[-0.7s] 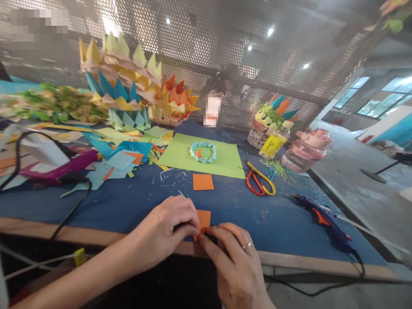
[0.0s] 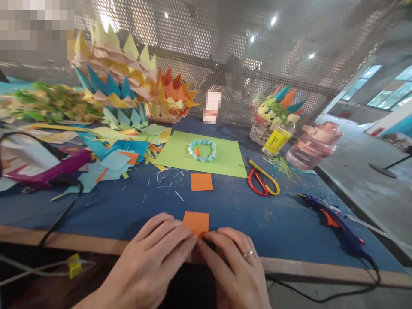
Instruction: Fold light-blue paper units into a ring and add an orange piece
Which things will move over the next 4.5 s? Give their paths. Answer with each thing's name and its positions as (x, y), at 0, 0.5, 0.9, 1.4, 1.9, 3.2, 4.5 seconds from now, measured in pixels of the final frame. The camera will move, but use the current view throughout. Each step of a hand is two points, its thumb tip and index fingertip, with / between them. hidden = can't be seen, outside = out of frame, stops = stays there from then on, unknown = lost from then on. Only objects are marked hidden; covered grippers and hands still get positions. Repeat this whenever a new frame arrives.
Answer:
orange paper square: (196, 226) (196, 225) (195, 226) (189, 228) (192, 227) (189, 233) (197, 231)
left hand: (187, 246)/(201, 241) (189, 276)/(197, 241) (198, 281)/(199, 243) (189, 274)/(191, 245) (173, 238)/(189, 230) (178, 234)/(194, 237) (187, 230)/(188, 236)
right hand: (215, 252)/(198, 242) (215, 250)/(199, 241) (221, 222)/(208, 207) (196, 218)/(192, 210) (209, 236)/(198, 234) (200, 242)/(194, 238) (209, 250)/(197, 247)

